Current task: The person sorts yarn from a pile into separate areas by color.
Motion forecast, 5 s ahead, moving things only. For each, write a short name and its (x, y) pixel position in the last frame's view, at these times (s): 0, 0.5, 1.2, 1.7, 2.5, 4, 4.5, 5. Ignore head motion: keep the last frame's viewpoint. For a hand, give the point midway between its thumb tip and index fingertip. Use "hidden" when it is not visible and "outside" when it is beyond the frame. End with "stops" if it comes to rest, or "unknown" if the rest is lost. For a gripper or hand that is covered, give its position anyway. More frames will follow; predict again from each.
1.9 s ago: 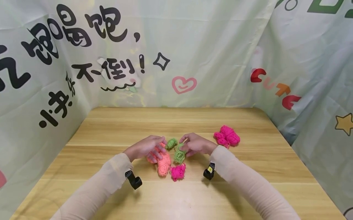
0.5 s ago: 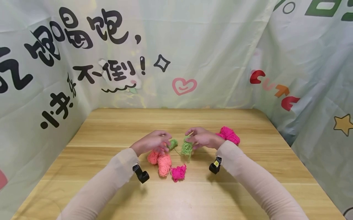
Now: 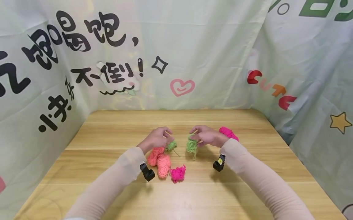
loose green yarn bundle: (191, 146) (195, 146) (197, 145) (198, 145) (200, 145) (204, 144) stops
small green yarn ball: (172, 146) (172, 148) (174, 145) (175, 144) (175, 143) (175, 145) (176, 144) (179, 143)
left hand: (176, 137) (178, 140) (178, 144) (180, 143) (181, 143) (181, 145) (181, 145) (184, 144)
right hand: (192, 136) (195, 136) (197, 135) (198, 135) (200, 135) (205, 135) stops

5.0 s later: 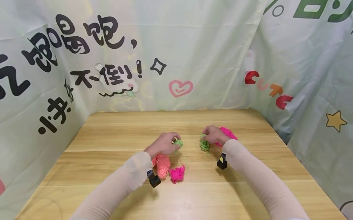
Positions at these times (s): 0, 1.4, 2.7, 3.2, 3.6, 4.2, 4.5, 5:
small green yarn ball: (178, 144) (188, 142) (192, 141) (193, 141) (193, 141) (196, 141) stops
left hand: (183, 144) (193, 140) (197, 140) (197, 140) (197, 140) stops
right hand: (206, 137) (206, 134) (215, 123) (223, 121) (228, 120) stops

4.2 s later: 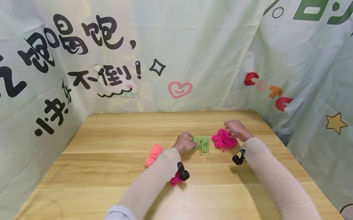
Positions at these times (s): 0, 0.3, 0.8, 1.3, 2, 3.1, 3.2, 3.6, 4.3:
left hand: (199, 142) (201, 142) (199, 140) (192, 135) (179, 138) (167, 153) stops
right hand: (228, 124) (228, 124) (228, 123) (219, 122) (203, 130) (184, 156) (183, 158) (180, 164) (178, 168)

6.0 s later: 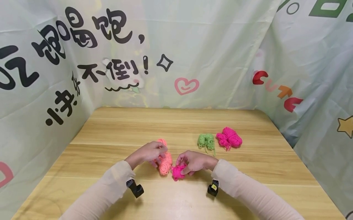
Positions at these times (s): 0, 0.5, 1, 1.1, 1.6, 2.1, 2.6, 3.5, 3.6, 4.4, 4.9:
small magenta yarn bundle: (178, 172) (178, 173) (180, 171) (182, 169) (188, 160) (194, 153) (204, 144) (224, 136) (225, 135) (238, 132) (243, 131)
right hand: (182, 172) (181, 173) (183, 170) (184, 169) (191, 159) (197, 152) (207, 144) (227, 134) (229, 134) (241, 132) (246, 130)

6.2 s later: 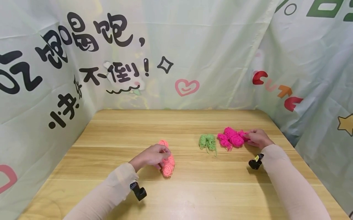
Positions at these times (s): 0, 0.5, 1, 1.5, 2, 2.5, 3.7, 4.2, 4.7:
loose green yarn bundle: (212, 142) (212, 142) (212, 142) (212, 142) (212, 142) (212, 142) (208, 142) (203, 142) (198, 142)
small green yarn ball: (203, 141) (203, 141) (203, 141) (203, 141) (203, 141) (203, 141) (199, 141) (194, 140) (190, 140)
right hand: (248, 136) (252, 131) (249, 127) (250, 132) (251, 129) (243, 124) (214, 133) (208, 133) (205, 134)

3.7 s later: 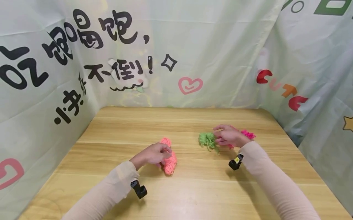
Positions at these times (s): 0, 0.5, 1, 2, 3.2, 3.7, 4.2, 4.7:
loose green yarn bundle: (211, 140) (206, 140) (201, 140) stops
small green yarn ball: (202, 139) (197, 138) (193, 138) stops
left hand: (174, 155) (174, 156) (174, 156) (167, 146) (162, 141) (163, 144) stops
right hand: (217, 131) (211, 132) (208, 132) (202, 131) (181, 148) (176, 155) (173, 156) (172, 157)

